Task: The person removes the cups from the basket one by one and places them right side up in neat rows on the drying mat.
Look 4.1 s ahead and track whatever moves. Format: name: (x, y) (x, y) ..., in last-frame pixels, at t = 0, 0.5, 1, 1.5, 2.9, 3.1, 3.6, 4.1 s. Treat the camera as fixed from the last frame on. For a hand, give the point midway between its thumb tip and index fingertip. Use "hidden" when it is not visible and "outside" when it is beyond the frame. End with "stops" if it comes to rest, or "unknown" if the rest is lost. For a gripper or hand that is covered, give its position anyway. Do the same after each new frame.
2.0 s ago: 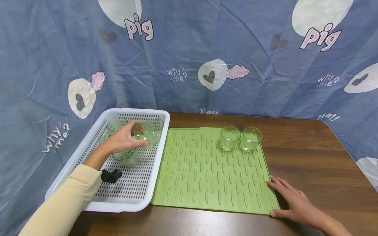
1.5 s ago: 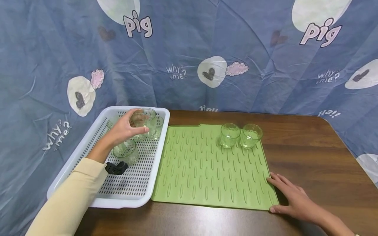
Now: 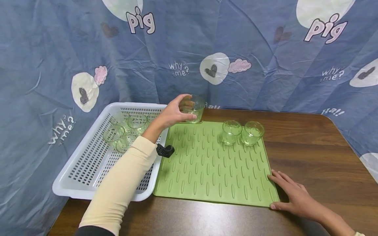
clear green glass cup: (193, 109) (203, 114) (206, 123) (208, 130) stops
left hand: (188, 106) (199, 111) (202, 119) (204, 126) (204, 128) (204, 128) (202, 127) (201, 108)

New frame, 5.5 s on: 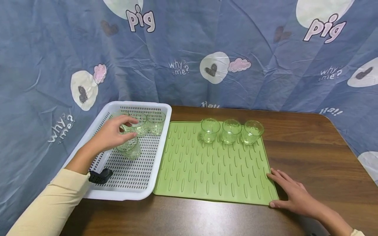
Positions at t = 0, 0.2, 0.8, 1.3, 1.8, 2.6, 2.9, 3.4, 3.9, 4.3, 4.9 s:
clear green glass cup: (128, 147) (128, 147) (129, 145) (130, 146) (137, 144) (145, 142) (146, 141) (147, 140) (147, 141) (145, 137) (139, 125)
left hand: (133, 129) (131, 131) (130, 139) (130, 143) (136, 141) (144, 140) (145, 139) (146, 138) (146, 140) (144, 137) (139, 122)

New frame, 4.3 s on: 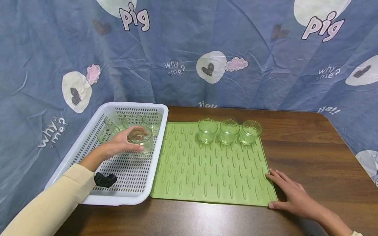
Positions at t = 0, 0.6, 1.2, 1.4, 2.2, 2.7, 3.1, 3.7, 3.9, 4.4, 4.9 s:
clear green glass cup: (141, 139) (134, 127) (164, 110) (171, 112) (185, 112) (181, 122) (186, 127) stops
left hand: (140, 138) (134, 124) (161, 108) (168, 107) (179, 107) (176, 117) (182, 123) (178, 124) (178, 124) (179, 124) (174, 121)

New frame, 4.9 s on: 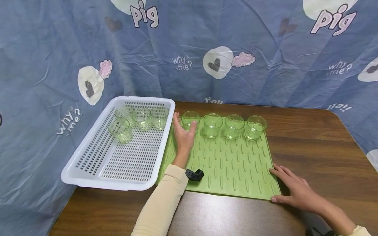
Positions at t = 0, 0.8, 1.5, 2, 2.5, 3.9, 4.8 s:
clear green glass cup: (121, 130) (121, 130) (121, 130) (123, 131) (124, 132) (135, 132) (136, 132)
left hand: (180, 116) (166, 69) (121, 102) (116, 122) (118, 125) (134, 129) (135, 130)

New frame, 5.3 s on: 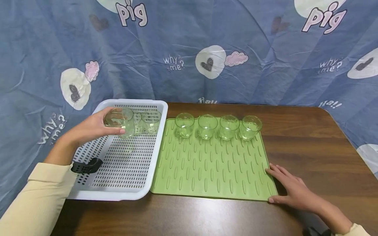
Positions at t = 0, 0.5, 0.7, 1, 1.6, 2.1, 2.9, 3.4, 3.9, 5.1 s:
clear green glass cup: (120, 123) (166, 103) (191, 106) (207, 109) (238, 126) (246, 142) (253, 152) (257, 152) stops
left hand: (121, 121) (164, 105) (187, 107) (203, 109) (233, 126) (241, 142) (248, 152) (252, 150) (249, 150) (161, 113)

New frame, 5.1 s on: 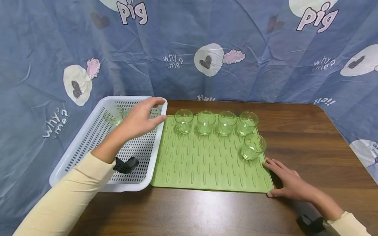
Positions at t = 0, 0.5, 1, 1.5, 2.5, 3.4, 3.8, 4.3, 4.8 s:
clear green glass cup: (113, 117) (113, 117) (113, 117) (117, 117) (118, 116) (125, 116) (125, 117) (126, 117) (122, 117)
clear green glass cup: (133, 119) (133, 119) (133, 119) (133, 119) (135, 120) (136, 132) stops
left hand: (161, 109) (133, 108) (118, 112) (113, 115) (111, 115) (121, 114) (124, 115) (124, 116) (119, 114)

